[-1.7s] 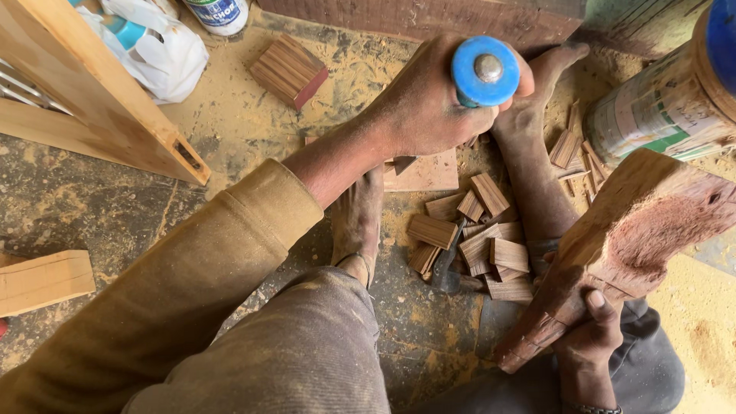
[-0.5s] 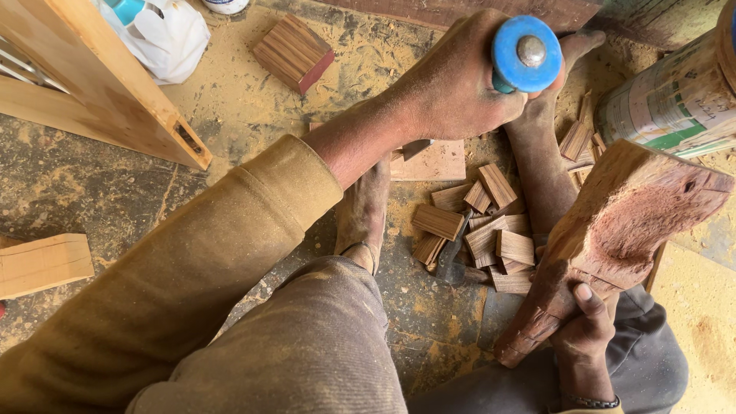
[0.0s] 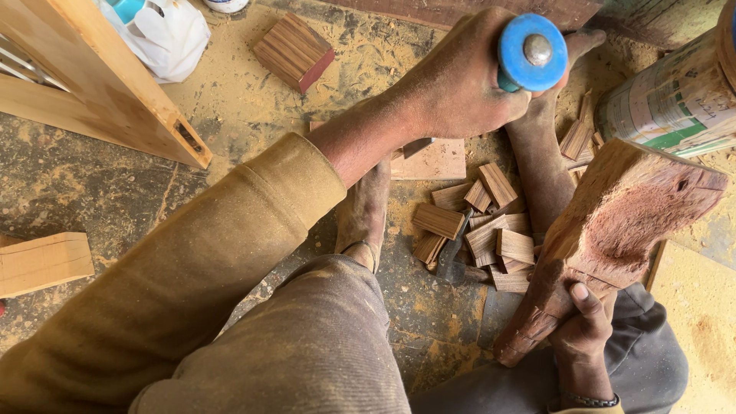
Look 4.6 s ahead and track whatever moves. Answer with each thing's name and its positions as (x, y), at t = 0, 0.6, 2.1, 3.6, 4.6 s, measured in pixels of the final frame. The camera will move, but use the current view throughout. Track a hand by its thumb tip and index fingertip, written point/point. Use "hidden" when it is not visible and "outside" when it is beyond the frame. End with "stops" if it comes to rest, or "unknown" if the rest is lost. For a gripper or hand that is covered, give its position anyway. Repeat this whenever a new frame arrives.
chisel with blue-capped handle: (513, 75) (518, 71) (491, 60) (476, 46) (510, 77)
rough wooden mallet: (600, 247) (604, 246) (694, 218) outside outside
left hand: (538, 86)/(545, 67) (541, 76)/(563, 33) (531, 79)/(541, 30) (503, 62)/(521, 41) (517, 97)/(538, 86)
right hand: (577, 289)/(573, 245) (577, 286)/(574, 243) (668, 282)/(638, 257) (734, 273)/(685, 215) (639, 228)/(679, 125)

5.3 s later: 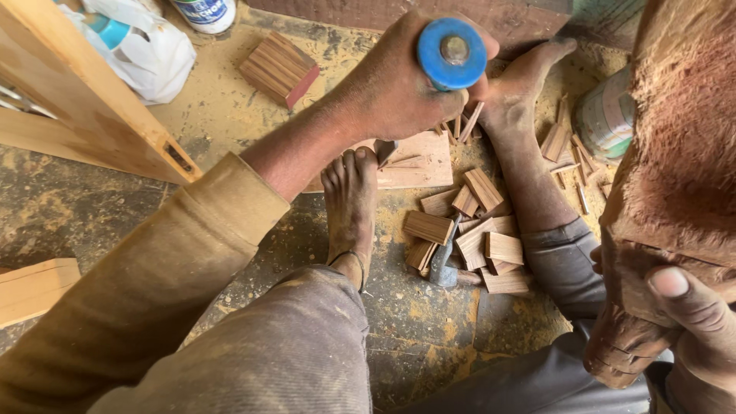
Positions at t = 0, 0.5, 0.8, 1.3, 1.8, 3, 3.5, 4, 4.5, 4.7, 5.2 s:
chisel with blue-capped handle: (442, 74) (467, 96) (412, 79) (328, 116) (350, 145) (361, 140) (363, 130) (431, 88) (444, 91) stops
rough wooden mallet: (679, 207) (655, 184) (591, 223) (420, 315) (439, 315) (439, 315) (439, 315) (439, 315) (439, 315) (445, 330) (441, 331)
left hand: (462, 86)/(490, 58) (467, 118)/(478, 112) (444, 93)/(459, 52) (414, 114)/(432, 97) (410, 147)/(429, 122) (432, 149)/(461, 125) (439, 132)/(461, 119) (474, 96)/(484, 56) (479, 94)/(478, 77) (473, 92)/(477, 83) (474, 101)/(473, 80)
right hand: (669, 278)/(634, 233) (598, 261)/(629, 179) (555, 298)/(623, 217) (443, 357)/(435, 315) (412, 111)/(417, 84) (417, 111)/(420, 93) (366, 162)/(364, 149) (451, 292)/(449, 267) (459, 355)/(461, 288) (449, 377)/(458, 285) (445, 375)/(457, 286)

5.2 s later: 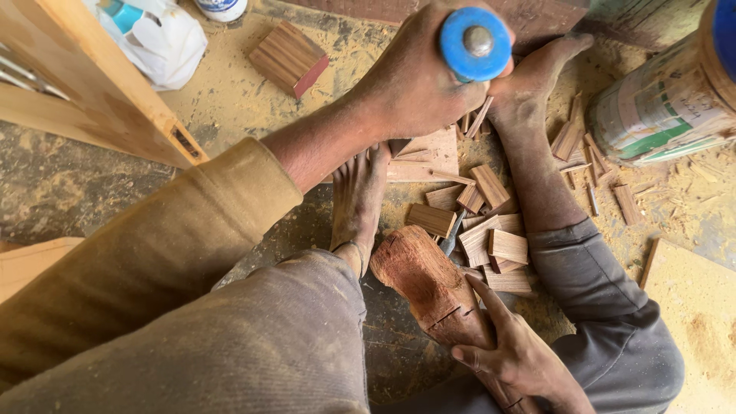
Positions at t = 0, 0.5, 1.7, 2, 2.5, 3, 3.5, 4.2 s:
chisel with blue-capped handle: (463, 64) (470, 62) (187, 93) (203, 146) (214, 200) (245, 198) (249, 205) (234, 202)
rough wooden mallet: (452, 310) (688, 341) (412, 315) (433, 316) stops
small wooden peg: hidden hidden hidden (379, 164) (414, 169) hidden hidden hidden
thin wood slivers: (411, 155) (411, 155) (411, 155) (411, 155) (411, 155) (397, 151) (475, 105) hidden
left hand: (498, 75)/(499, 53) (489, 73)/(486, 69) (389, 158)/(385, 146) (377, 158)/(374, 152) (363, 147)/(363, 149) (369, 142)/(365, 153) (364, 145)/(366, 128) (362, 158)/(362, 143)
right hand: (456, 351)/(470, 267) (575, 23)/outside (453, 301)/(454, 248) (375, 174)/(374, 143) (415, 179)/(399, 166) (425, 162)/(406, 143) (468, 113)/(472, 99) (508, 126)/(511, 107)

